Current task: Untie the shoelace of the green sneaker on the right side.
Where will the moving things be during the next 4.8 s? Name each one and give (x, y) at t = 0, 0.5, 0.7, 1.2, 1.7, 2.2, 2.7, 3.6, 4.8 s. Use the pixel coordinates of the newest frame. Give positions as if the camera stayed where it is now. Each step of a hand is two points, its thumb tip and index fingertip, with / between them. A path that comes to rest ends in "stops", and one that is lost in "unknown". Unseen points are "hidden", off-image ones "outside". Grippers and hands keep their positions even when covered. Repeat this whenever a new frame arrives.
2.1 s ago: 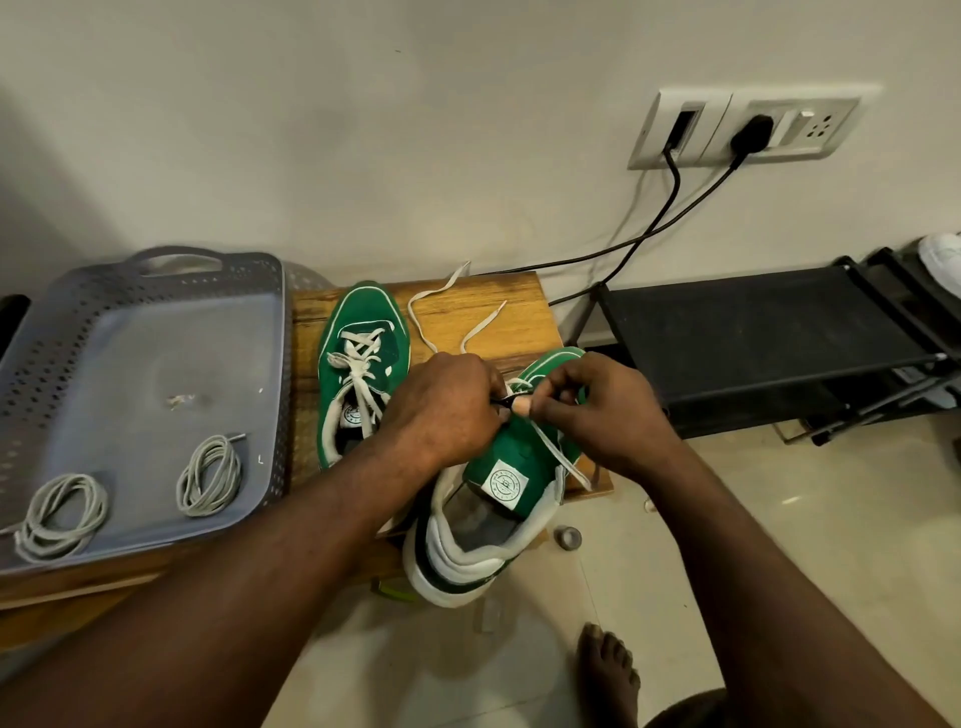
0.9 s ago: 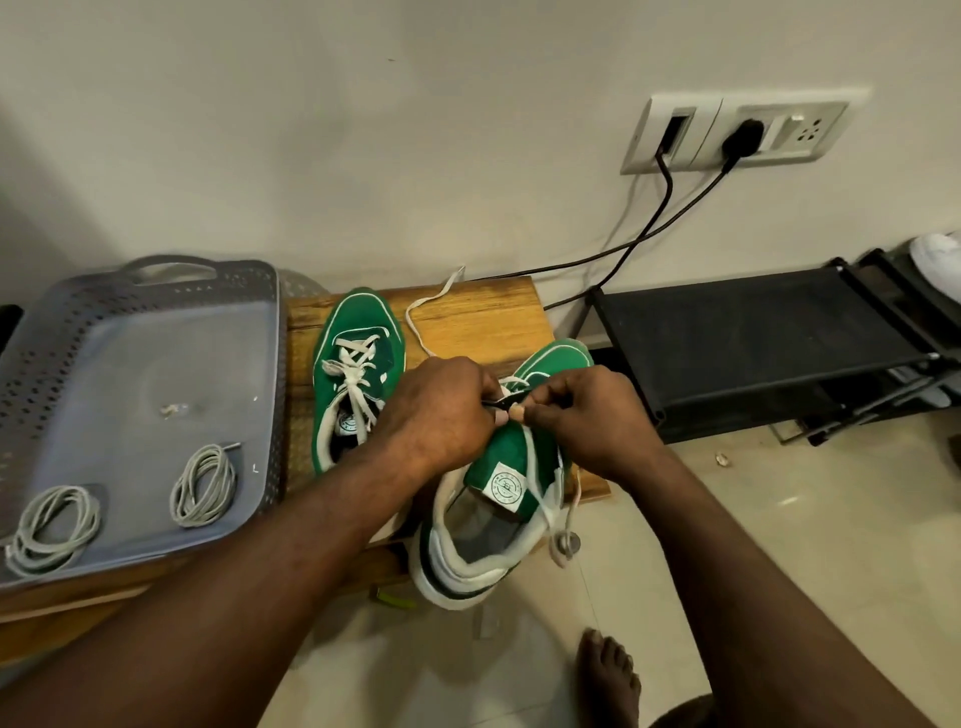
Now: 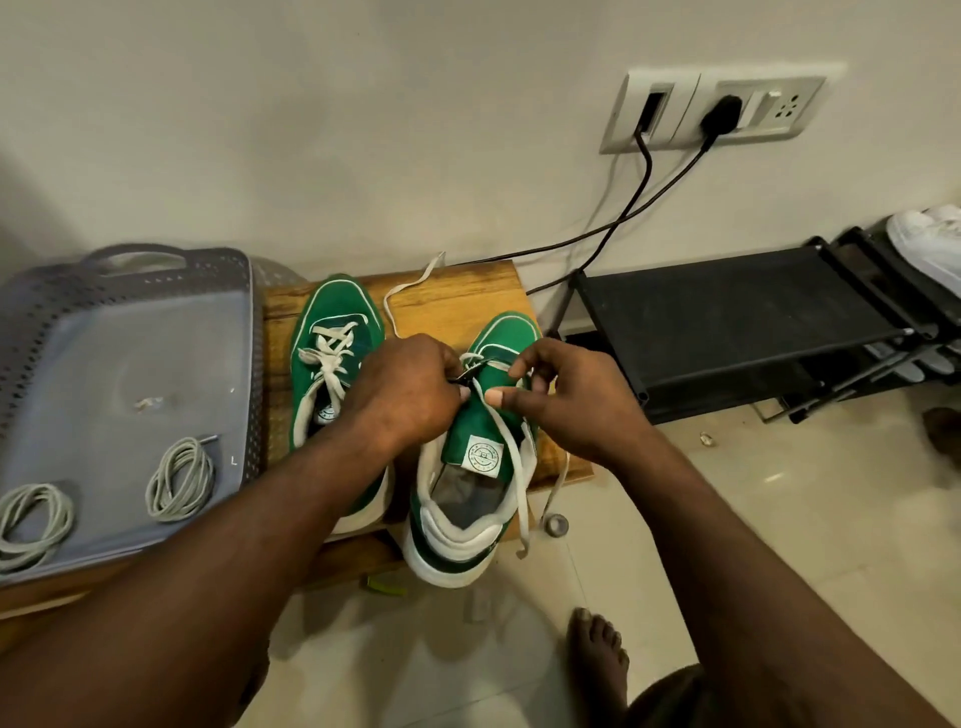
green sneaker: (480, 449) (483, 457) (484, 459) (491, 453) (491, 454) (492, 449) (494, 457) stops
flat white shoelace: (491, 405) (490, 408) (485, 408) (519, 394) (522, 388) (494, 371) (494, 376) (491, 376) (450, 373)
left hand: (468, 384)/(466, 381) (474, 391)/(474, 389) (469, 394)/(474, 385) (470, 407)/(491, 343) (460, 412)/(467, 370) (457, 408)/(475, 373) (493, 392)/(472, 377) (493, 359)/(487, 390) (451, 277)/(449, 311)
right hand: (491, 391)/(513, 381) (477, 389)/(502, 396) (488, 405)/(497, 415) (549, 335)/(578, 315) (532, 363)/(548, 362) (502, 400)/(513, 364) (516, 385)/(518, 379) (500, 382)/(510, 392) (499, 375)/(511, 393)

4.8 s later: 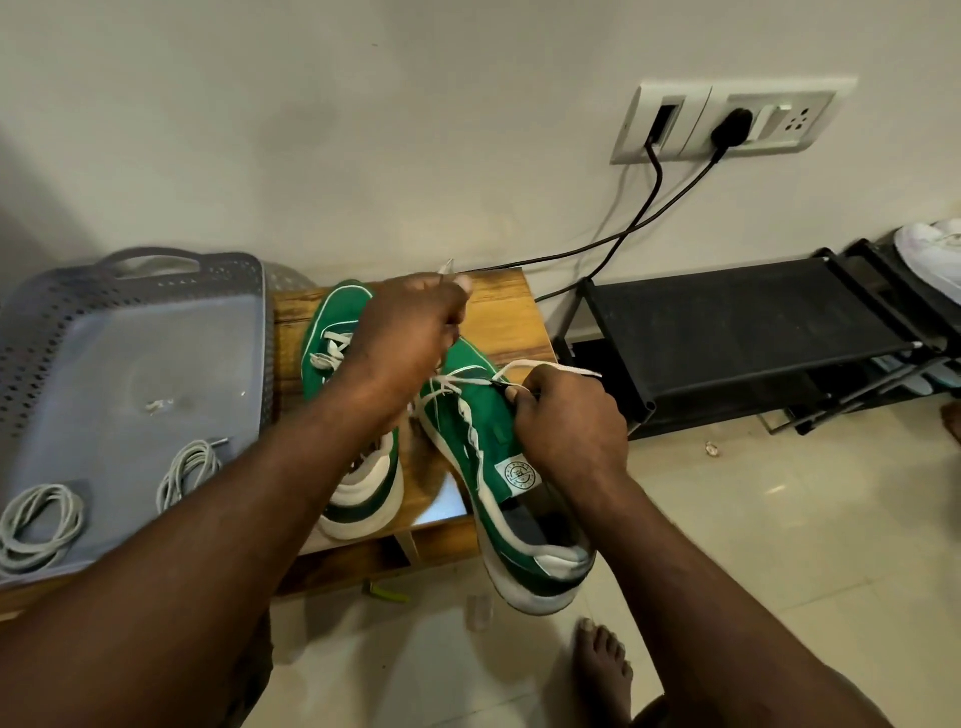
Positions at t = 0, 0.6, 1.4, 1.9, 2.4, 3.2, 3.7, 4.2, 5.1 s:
green sneaker: (503, 471) (504, 473) (504, 472) (505, 472) (503, 458) (495, 457) (501, 450) (494, 436) (496, 435)
flat white shoelace: (463, 381) (486, 381) (481, 382) (498, 385) (476, 388) (502, 375) (511, 401) (495, 443) (506, 455)
left hand: (466, 285)/(463, 320) (467, 386)/(460, 371) (471, 383)/(462, 373) (493, 389)/(486, 404) (469, 326)/(468, 330) (467, 406)/(473, 383) (491, 396)/(475, 401) (461, 397)/(457, 403) (453, 387)/(448, 392)
right hand: (510, 383)/(521, 401) (501, 386)/(514, 400) (503, 383)/(516, 398) (508, 384)/(518, 393) (542, 391)/(549, 370) (521, 374)/(522, 370) (512, 376)/(541, 384) (512, 470)/(502, 465) (528, 445)/(523, 450)

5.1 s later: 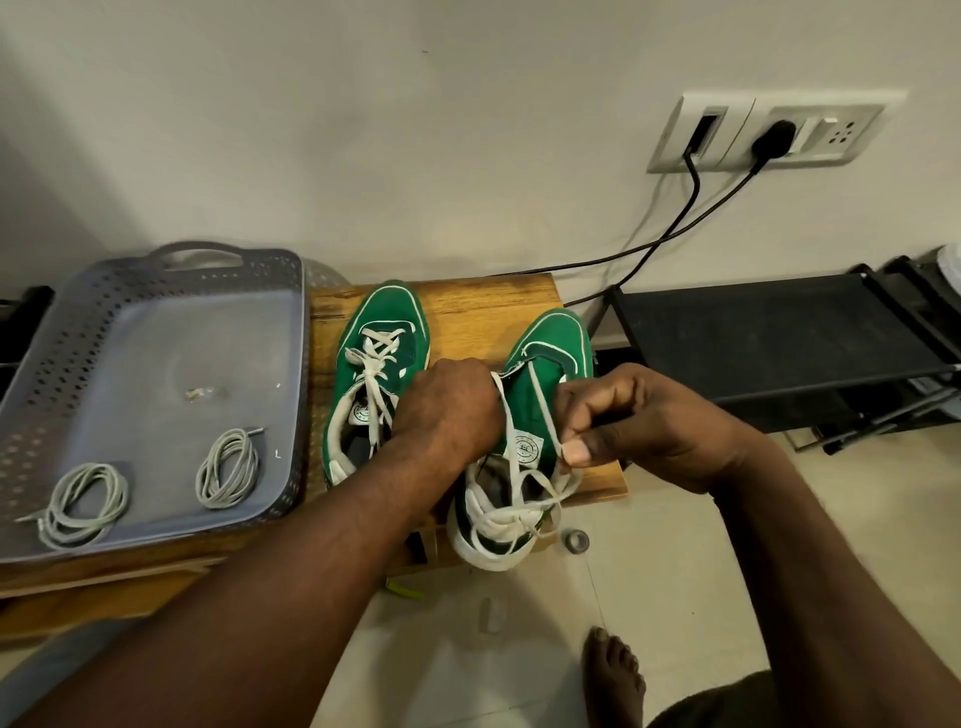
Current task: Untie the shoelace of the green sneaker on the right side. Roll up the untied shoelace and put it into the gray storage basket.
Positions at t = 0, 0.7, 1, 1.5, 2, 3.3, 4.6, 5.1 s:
green sneaker: (524, 438) (521, 448) (517, 416) (521, 409) (501, 438) stops
flat white shoelace: (541, 458) (517, 458) (532, 443) (554, 425) (557, 506) (548, 702) (575, 635) (591, 615)
left hand: (483, 388)/(478, 393) (485, 393)/(482, 411) (474, 377)/(469, 384) (503, 356)/(511, 296) (547, 521)/(549, 550) (519, 643)/(534, 655) (520, 557)/(556, 561) (518, 556)/(546, 576)
right hand: (563, 449)/(558, 453) (534, 400)/(538, 403) (554, 357)/(553, 360) (579, 388)/(576, 371) (602, 514)/(575, 473) (524, 694)/outside (589, 574)/(504, 717) (612, 507)/(520, 658)

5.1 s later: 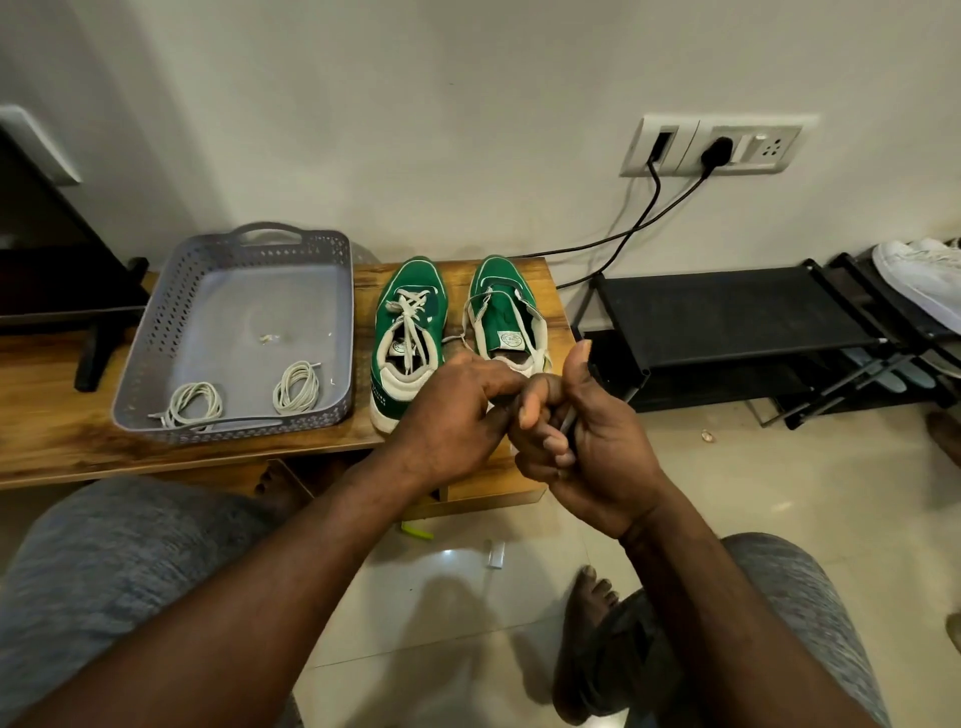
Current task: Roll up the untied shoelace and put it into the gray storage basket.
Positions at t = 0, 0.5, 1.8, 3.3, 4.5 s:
flat white shoelace: (562, 420) (574, 428) (527, 381) (550, 391) (487, 432)
left hand: (517, 406)/(535, 414) (548, 451)/(556, 466) (493, 405)/(531, 375) (518, 375)/(532, 368) (473, 387)/(461, 411)
right hand: (572, 346)/(519, 418) (655, 324)/(562, 342) (532, 357)/(535, 443) (558, 341)/(560, 432) (465, 399)/(482, 496)

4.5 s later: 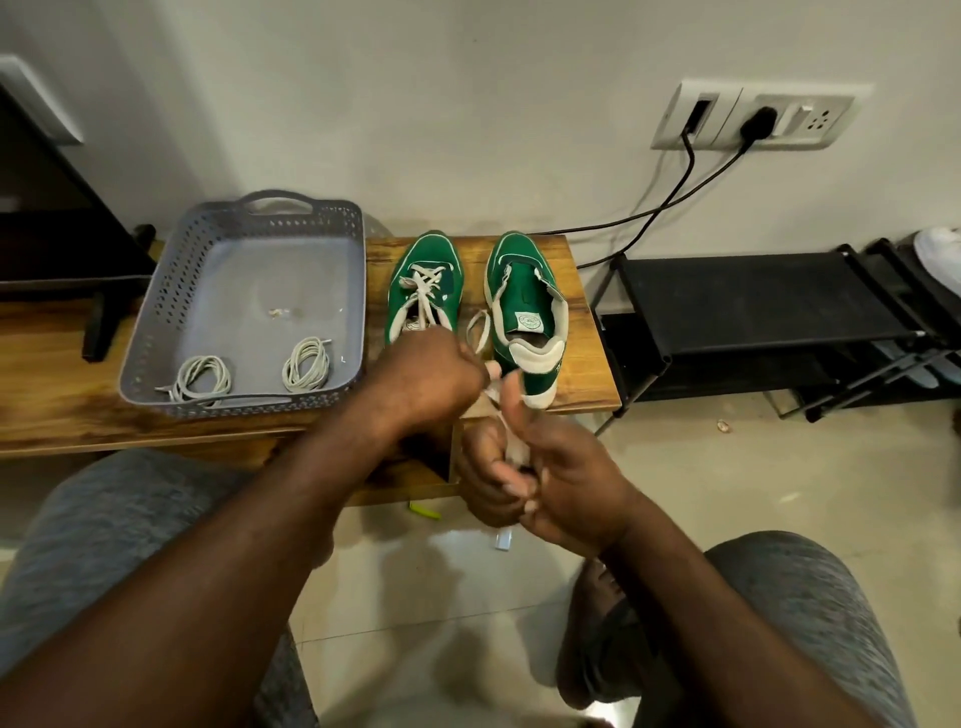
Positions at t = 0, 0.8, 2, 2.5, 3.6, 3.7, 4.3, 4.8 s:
flat white shoelace: (508, 420) (612, 399) (608, 370) (498, 423) (537, 445) (531, 445) (533, 455) (575, 391)
left hand: (491, 371)/(478, 396) (540, 377)/(566, 357) (531, 385)/(541, 421) (467, 271)/(490, 295) (513, 358)/(529, 363) (524, 355)/(538, 359) (509, 381)/(525, 399) (499, 339)/(505, 326)
right hand: (488, 386)/(503, 490) (596, 311)/(595, 409) (699, 306)/(562, 300) (460, 425)/(435, 449) (524, 364)/(461, 435) (506, 376)/(458, 452) (520, 370)/(442, 433) (589, 325)/(523, 317)

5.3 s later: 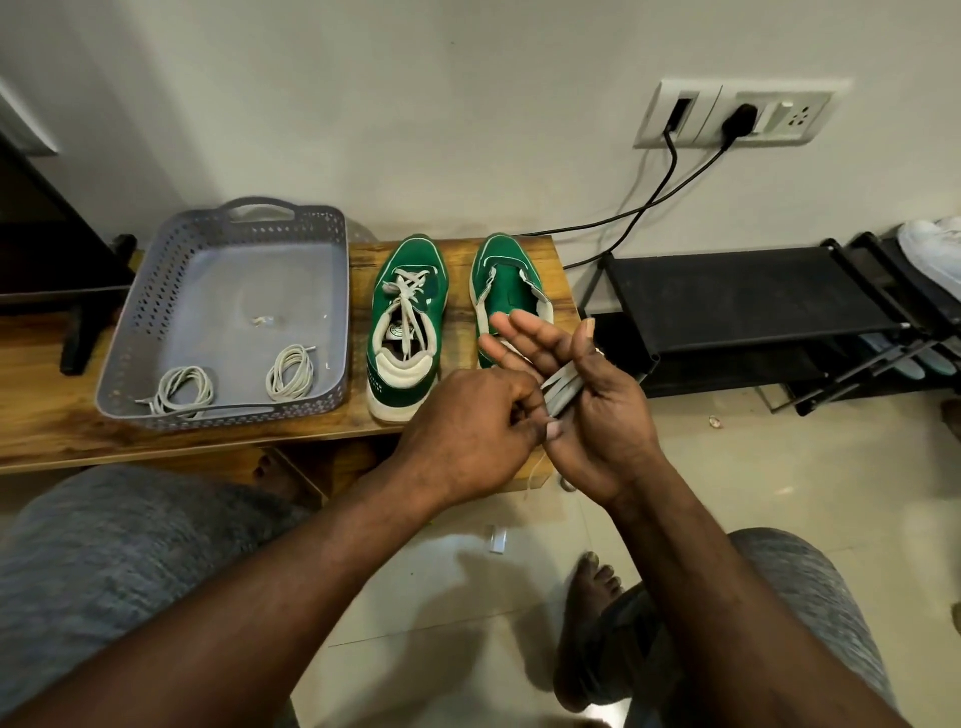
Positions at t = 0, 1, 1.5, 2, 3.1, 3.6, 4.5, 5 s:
flat white shoelace: (563, 389) (562, 406) (533, 444) (566, 411) (504, 460) (577, 397) (583, 383) (554, 398)
left hand: (558, 423)/(539, 429) (485, 410)/(500, 395) (523, 383)/(544, 399) (513, 409)/(507, 415) (479, 346)/(497, 362) (528, 412)/(551, 409) (548, 422)/(551, 412) (536, 398)/(531, 404)
right hand: (580, 325)/(508, 325) (591, 324)/(547, 362) (527, 349)/(467, 411) (598, 316)/(498, 370) (469, 397)/(437, 491) (620, 313)/(528, 352) (655, 319)/(534, 322) (616, 328)/(501, 340)

